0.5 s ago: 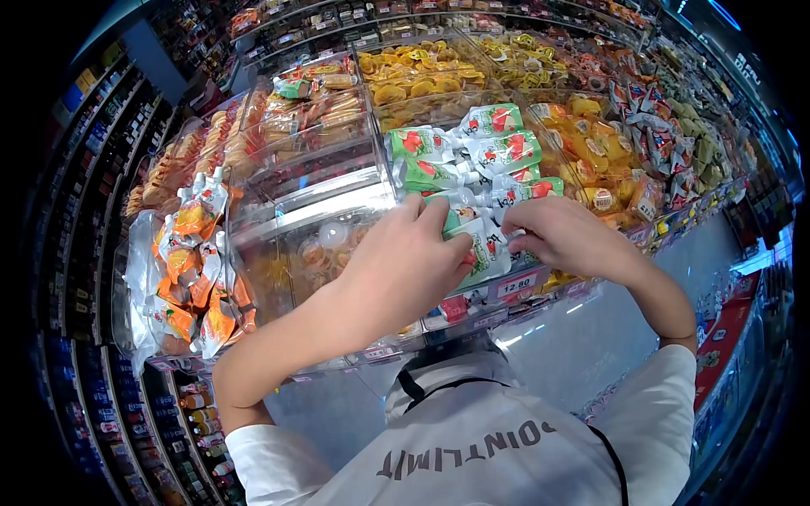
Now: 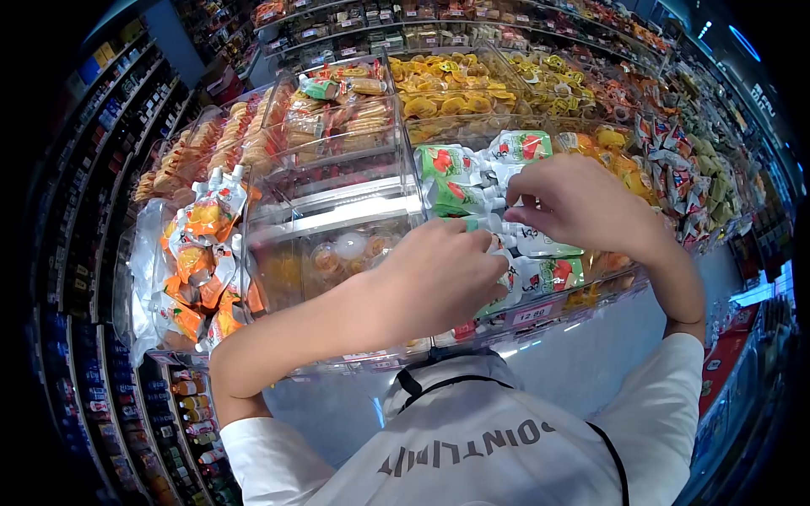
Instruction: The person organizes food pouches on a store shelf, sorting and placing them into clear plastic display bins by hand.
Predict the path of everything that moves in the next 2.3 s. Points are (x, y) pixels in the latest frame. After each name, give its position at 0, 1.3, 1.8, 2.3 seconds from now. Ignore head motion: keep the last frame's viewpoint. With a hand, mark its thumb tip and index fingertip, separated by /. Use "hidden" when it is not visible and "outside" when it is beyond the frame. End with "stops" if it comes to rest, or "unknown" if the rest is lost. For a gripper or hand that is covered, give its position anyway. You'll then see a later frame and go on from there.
green and white spouted jelly pouch: (319, 89) (348, 35) (556, 139) (553, 244)
left hand: (487, 285)/(479, 274) (338, 32)/(340, 33) (534, 147)/(512, 117) (500, 235)/(513, 230)
right hand: (514, 219)/(525, 208) (348, 26)/(359, 32) (564, 147)/(560, 131) (572, 262)/(563, 241)

